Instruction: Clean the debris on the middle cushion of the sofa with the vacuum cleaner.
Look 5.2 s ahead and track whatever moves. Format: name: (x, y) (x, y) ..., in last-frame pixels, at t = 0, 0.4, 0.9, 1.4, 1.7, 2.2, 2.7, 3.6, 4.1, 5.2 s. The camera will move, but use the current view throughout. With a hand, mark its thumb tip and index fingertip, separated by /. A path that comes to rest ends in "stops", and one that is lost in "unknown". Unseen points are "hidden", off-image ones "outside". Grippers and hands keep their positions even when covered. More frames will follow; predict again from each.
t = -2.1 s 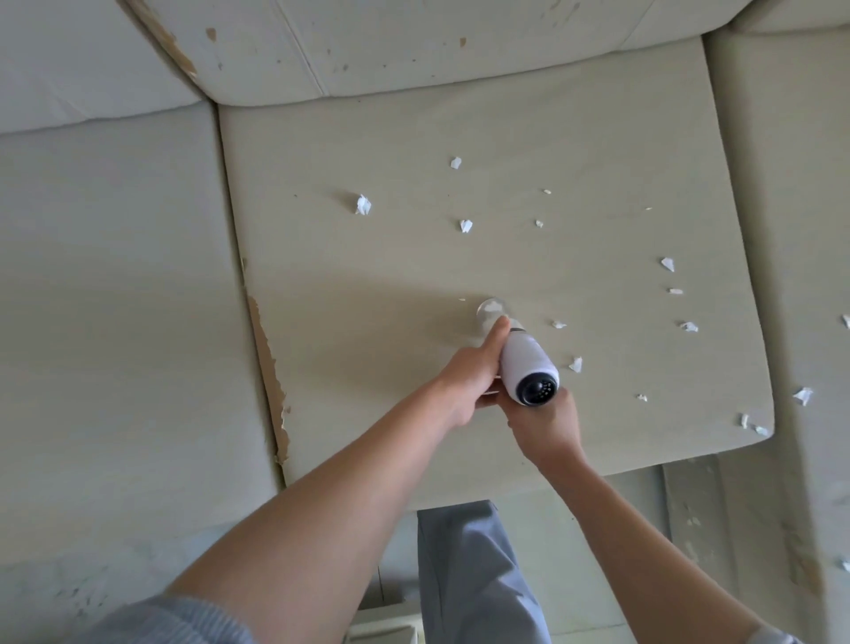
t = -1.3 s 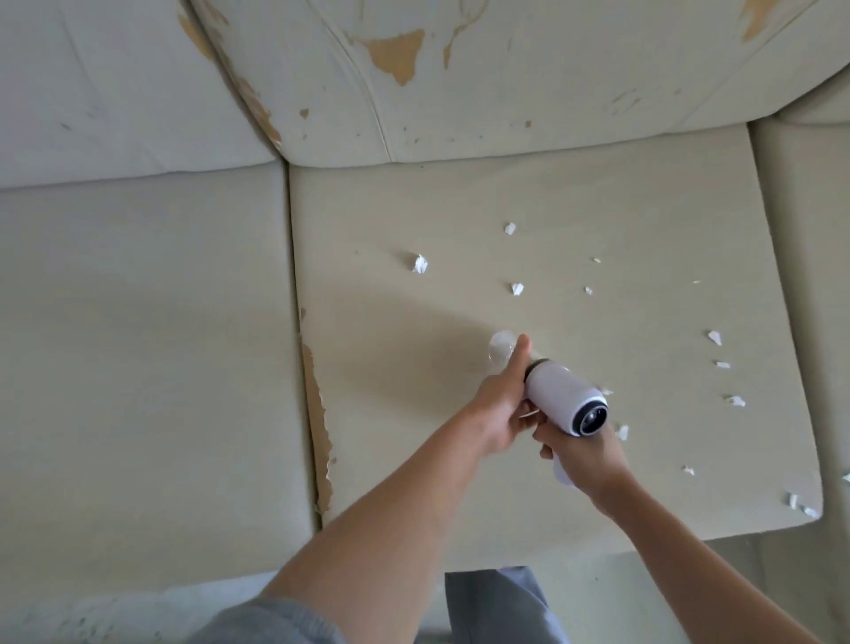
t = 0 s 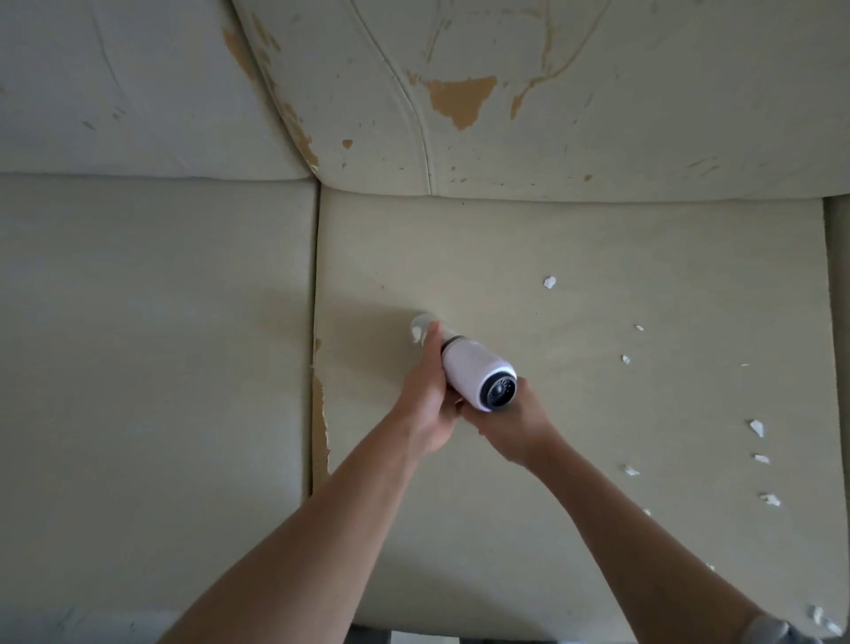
white handheld vacuum cleaner: (471, 369) (514, 361) (610, 330) (715, 384) (695, 405) (694, 409) (523, 484) (606, 554) (705, 537) outside
left hand: (443, 323)/(478, 354) (478, 318)/(518, 347) (591, 275)/(609, 312) (708, 335)/(713, 369) (676, 359)/(684, 390) (666, 364)/(674, 391) (491, 449)/(524, 460) (563, 505)/(599, 537) (670, 496)/(682, 505) outside
right hand: (459, 410)/(474, 400) (511, 402)/(508, 398) (587, 363)/(594, 365) (692, 420)/(690, 422) (685, 445)/(683, 441) (688, 452)/(700, 453) (525, 531)/(536, 521) (595, 608)/(600, 599) (708, 586)/(717, 587) outside

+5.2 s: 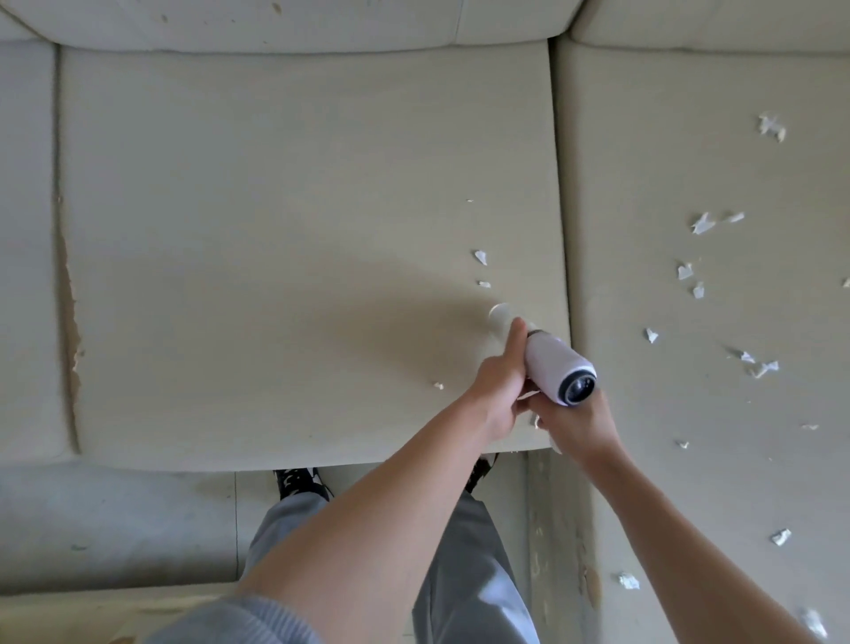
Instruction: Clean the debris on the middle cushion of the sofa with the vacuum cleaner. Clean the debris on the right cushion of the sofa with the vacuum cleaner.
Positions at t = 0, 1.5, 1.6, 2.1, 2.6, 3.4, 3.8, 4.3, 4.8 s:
white handheld vacuum cleaner: (552, 364) (505, 215) (507, 216) (535, 371) (479, 429) (601, 497) (641, 472) (696, 400) (760, 361)
left hand: (525, 321)/(554, 359) (481, 177)/(504, 219) (481, 177)/(505, 217) (502, 331)/(534, 359) (451, 388)/(482, 417) (588, 441)/(603, 484) (628, 420)/(632, 464) (698, 347)/(686, 391) (764, 319)/(754, 360)
right hand: (533, 405)/(532, 402) (488, 247)/(488, 248) (488, 247)/(489, 249) (525, 413)/(526, 408) (473, 469)/(483, 470) (579, 525)/(581, 534) (618, 503)/(623, 511) (671, 427)/(676, 436) (725, 380)/(720, 379)

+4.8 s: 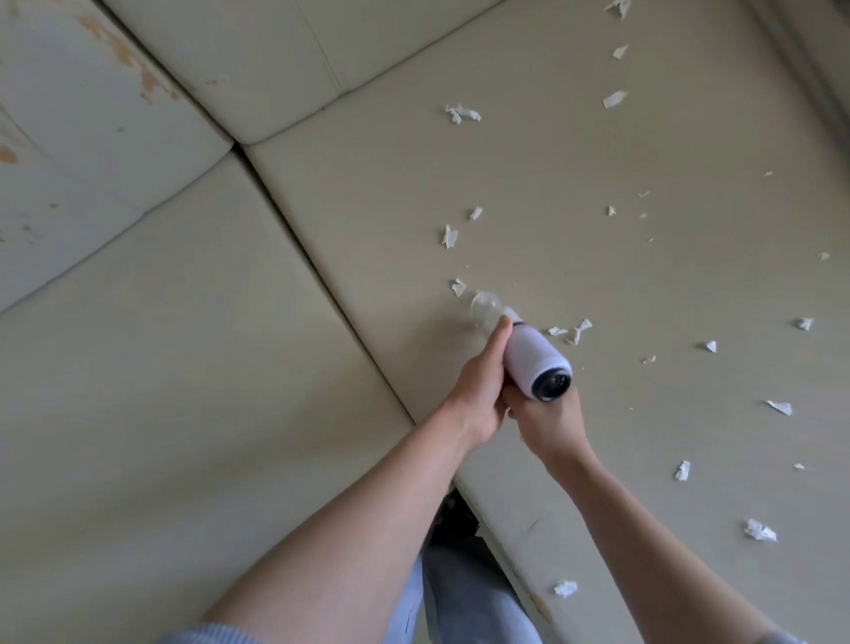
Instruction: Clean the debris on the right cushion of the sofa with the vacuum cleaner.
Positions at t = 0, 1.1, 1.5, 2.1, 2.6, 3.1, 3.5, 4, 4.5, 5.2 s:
white handheld vacuum cleaner: (533, 357) (513, 255) (511, 198) (479, 146) (631, 125) (655, 113) (654, 78) (659, 13) outside (673, 233)
left hand: (513, 320)/(536, 351) (498, 212)/(517, 253) (497, 155)/(514, 195) (464, 107)/(488, 145) (623, 80)/(628, 135) (566, 125)/(542, 46) (562, 128)/(537, 47) (561, 127)/(538, 47) (559, 129)/(539, 50) (541, 227)/(548, 167)
right hand: (507, 395)/(509, 391) (479, 286)/(483, 280) (483, 236)/(488, 229) (464, 188)/(462, 188) (597, 160)/(593, 153) (638, 152)/(641, 161) (642, 118)/(646, 123) (645, 65)/(648, 60) (644, 38)/(647, 36) (663, 273)/(662, 280)

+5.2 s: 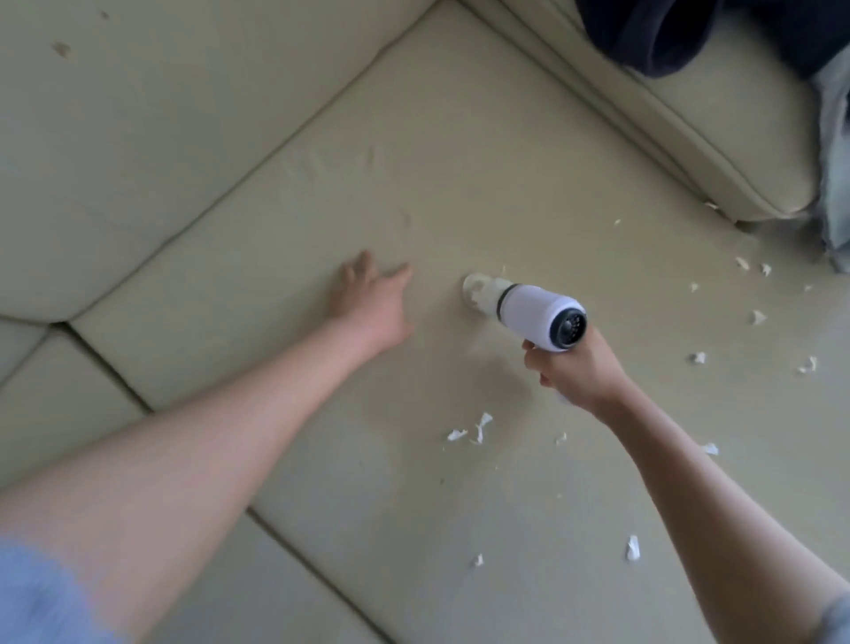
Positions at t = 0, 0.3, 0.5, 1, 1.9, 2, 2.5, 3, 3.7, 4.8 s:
white handheld vacuum cleaner: (534, 313) (554, 310) (561, 309) (519, 421) (530, 454) (483, 448) (527, 492) (587, 478) (492, 542) (621, 612)
left hand: (413, 326)/(405, 262) (385, 348)/(417, 297) (378, 345)/(417, 297) (372, 349)/(423, 302) (368, 379)/(398, 353) (366, 381)/(391, 357) (438, 450)/(441, 476) (573, 440)/(598, 470) (476, 508)/(511, 528) (599, 581)/(621, 592)
right hand: (536, 358)/(540, 363) (552, 355)/(558, 361) (561, 355)/(568, 354) (523, 471)/(532, 473) (532, 503)/(550, 512) (493, 489)/(513, 499) (538, 537)/(566, 551) (580, 529)/(573, 515) (498, 582)/(516, 589) outside

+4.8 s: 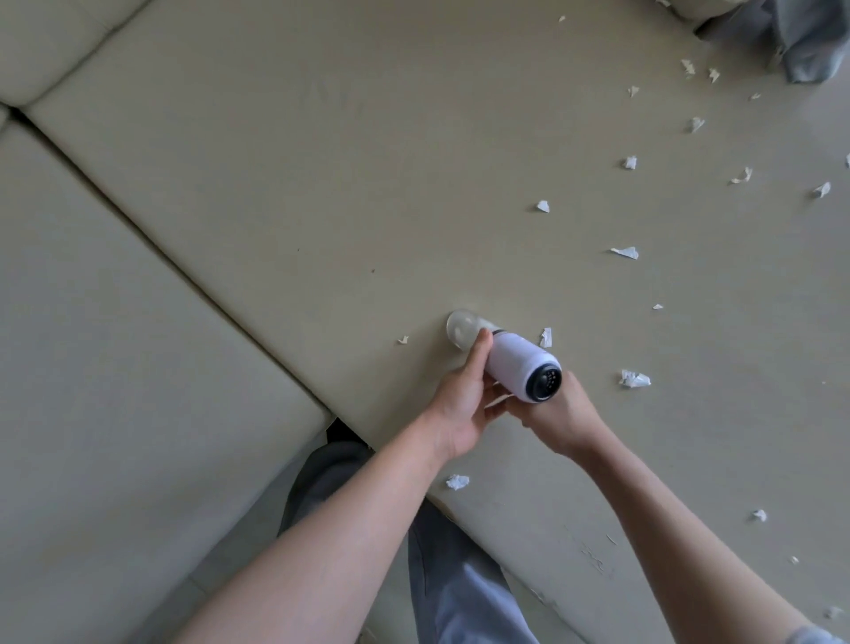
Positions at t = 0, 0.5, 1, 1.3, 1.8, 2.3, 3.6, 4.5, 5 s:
white handheld vacuum cleaner: (515, 363) (443, 393) (540, 492) (537, 528) (556, 465) (555, 375) (669, 308) (672, 131) (606, 19)
left hand: (495, 331)/(519, 351) (424, 367)/(454, 384) (517, 462)/(540, 476) (516, 497)/(539, 515) (552, 427)/(554, 446) (555, 342)/(554, 365) (539, 170)/(519, 115) (554, 132)/(490, 27) (562, 125)/(487, 27)
right hand: (517, 405)/(520, 406) (451, 423)/(468, 428) (544, 536)/(539, 527) (540, 573)/(532, 564) (542, 500)/(554, 501) (543, 405)/(545, 403) (643, 336)/(639, 339) (648, 163)/(643, 180) (595, 70)/(609, 69)

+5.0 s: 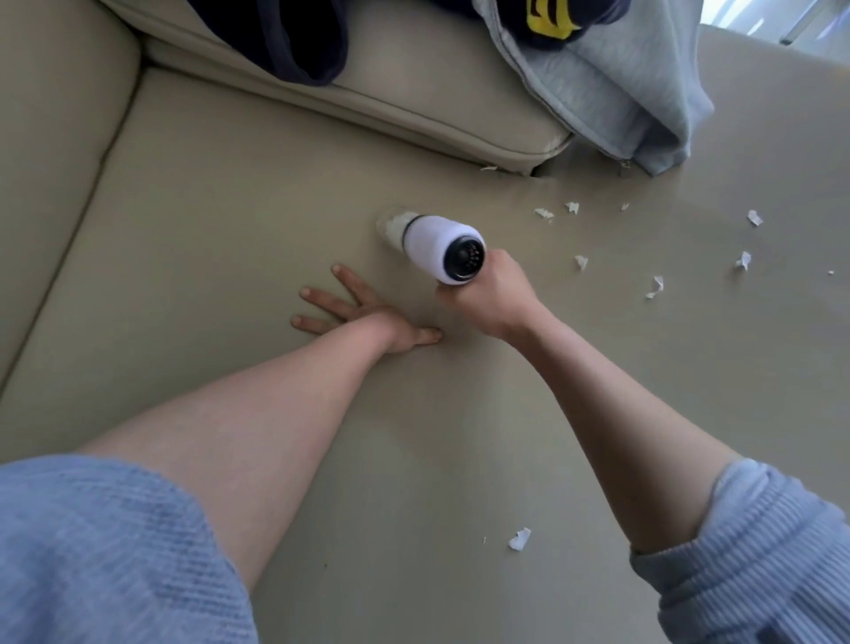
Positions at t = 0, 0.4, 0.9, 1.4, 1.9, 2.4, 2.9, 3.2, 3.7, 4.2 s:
white handheld vacuum cleaner: (436, 246) (523, 212) (610, 221) (664, 234) (678, 303) (739, 323) (665, 464) (602, 561) (550, 628) (752, 643)
left hand: (449, 327)/(331, 269) (449, 330)/(335, 266) (449, 328)/(335, 267) (449, 330)/(336, 266) (511, 350)/(475, 272) (556, 387)/(498, 275) (557, 384)/(506, 284) (510, 387)/(500, 324) (475, 450)/(506, 402) (565, 488)/(570, 418)
right hand: (450, 288)/(463, 289) (517, 257)/(530, 261) (580, 266)/(588, 278) (633, 287)/(634, 284) (654, 353)/(656, 356) (719, 367)/(716, 370) (677, 520)/(674, 513) (633, 625)/(626, 603) outside outside

